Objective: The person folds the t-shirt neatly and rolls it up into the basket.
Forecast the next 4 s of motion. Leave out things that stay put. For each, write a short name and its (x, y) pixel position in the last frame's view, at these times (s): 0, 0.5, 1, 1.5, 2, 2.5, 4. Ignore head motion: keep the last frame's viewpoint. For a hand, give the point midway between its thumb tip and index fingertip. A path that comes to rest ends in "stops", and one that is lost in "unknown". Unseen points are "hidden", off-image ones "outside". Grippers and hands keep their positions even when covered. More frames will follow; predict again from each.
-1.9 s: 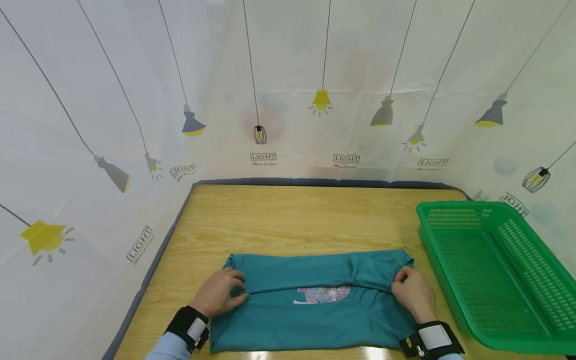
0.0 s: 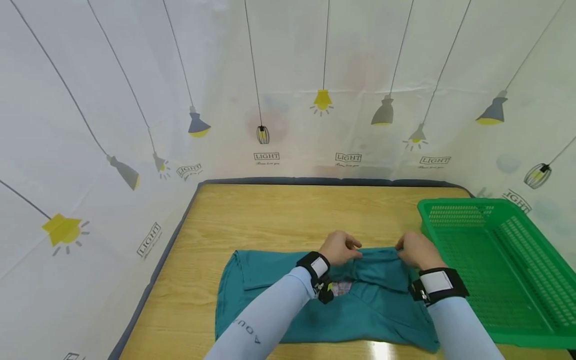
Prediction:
teal t-shirt: (328, 300) (328, 298) (325, 289) (325, 284) (322, 291) (323, 284) (324, 295)
left hand: (358, 247) (361, 270) (355, 302) (364, 305) (375, 333) (353, 299) (297, 283)
right hand: (393, 248) (399, 262) (397, 311) unknown

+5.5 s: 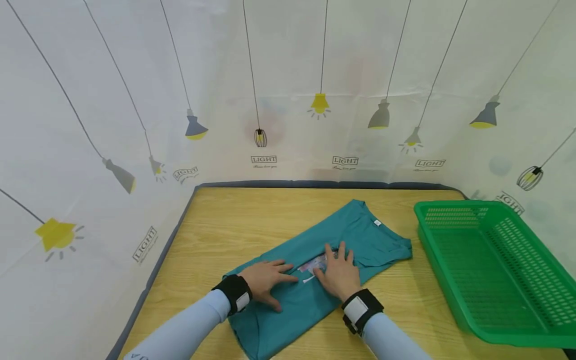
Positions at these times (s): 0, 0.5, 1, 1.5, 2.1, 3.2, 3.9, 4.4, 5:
teal t-shirt: (315, 272) (314, 269) (319, 267) (321, 267) (321, 267) (322, 262) stops
left hand: (291, 288) (298, 295) (320, 298) (316, 287) (317, 296) (326, 284) (311, 290) (305, 322) (305, 337)
right hand: (321, 252) (318, 251) (319, 248) (317, 241) (313, 242) (307, 234) (337, 276) (347, 330) (354, 342)

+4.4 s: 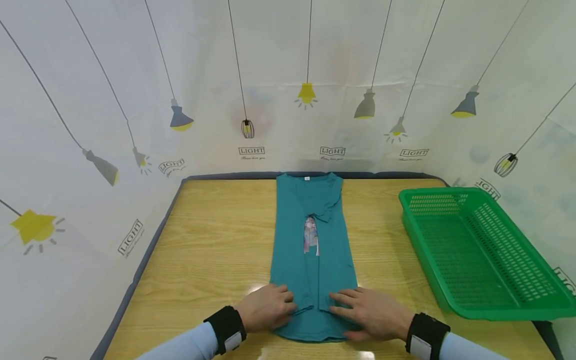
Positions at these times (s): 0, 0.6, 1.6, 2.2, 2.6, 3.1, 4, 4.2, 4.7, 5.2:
left hand: (293, 309) (294, 323) (295, 293) (291, 295) (288, 298) (285, 304) (284, 299) (284, 294) (285, 292) (285, 303)
right hand: (334, 314) (340, 326) (340, 302) (345, 302) (349, 305) (346, 307) (347, 303) (346, 297) (346, 297) (344, 306)

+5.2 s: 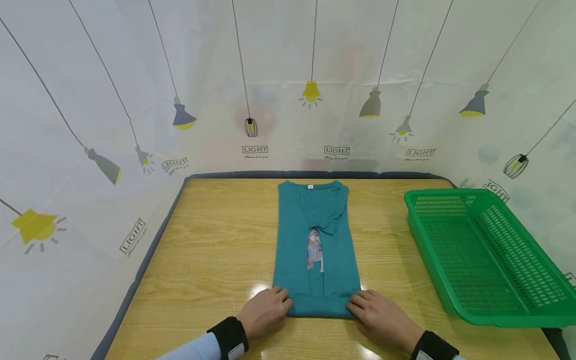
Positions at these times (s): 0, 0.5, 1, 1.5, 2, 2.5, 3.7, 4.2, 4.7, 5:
left hand: (287, 305) (286, 300) (285, 284) (289, 282) (302, 290) (298, 289) (297, 283) (297, 285) (295, 282) (296, 272)
right hand: (347, 308) (349, 299) (348, 285) (347, 286) (333, 296) (337, 290) (334, 288) (334, 288) (337, 286) (337, 275)

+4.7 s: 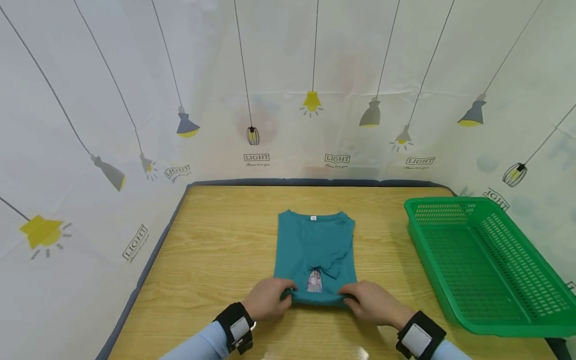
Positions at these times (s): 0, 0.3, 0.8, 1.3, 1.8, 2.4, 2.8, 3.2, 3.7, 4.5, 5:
teal t-shirt: (315, 260) (316, 260) (316, 258) (315, 259) (315, 257) (314, 267) (314, 264) (315, 262) (314, 262) (316, 271) (315, 275)
left hand: (296, 289) (297, 278) (294, 274) (297, 283) (293, 282) (293, 274) (291, 268) (293, 267) (297, 277) (293, 277) (291, 262)
right hand: (338, 293) (338, 283) (338, 279) (333, 290) (336, 286) (337, 276) (337, 269) (339, 270) (334, 281) (339, 280) (339, 266)

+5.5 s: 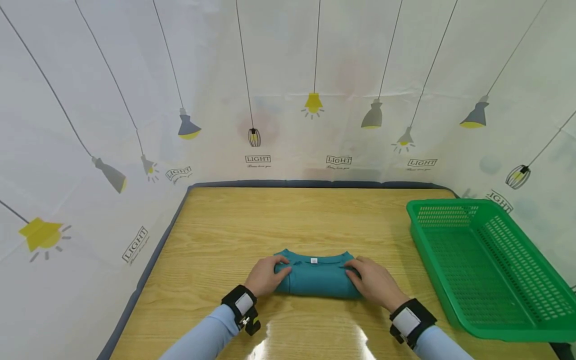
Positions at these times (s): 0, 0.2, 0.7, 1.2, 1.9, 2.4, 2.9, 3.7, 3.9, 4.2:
left hand: (292, 261) (292, 262) (288, 261) (293, 266) (295, 273) (296, 259) (302, 269) (300, 279) stops
right hand: (343, 265) (343, 265) (342, 264) (338, 270) (336, 278) (336, 261) (330, 270) (328, 279) (323, 275) (316, 275)

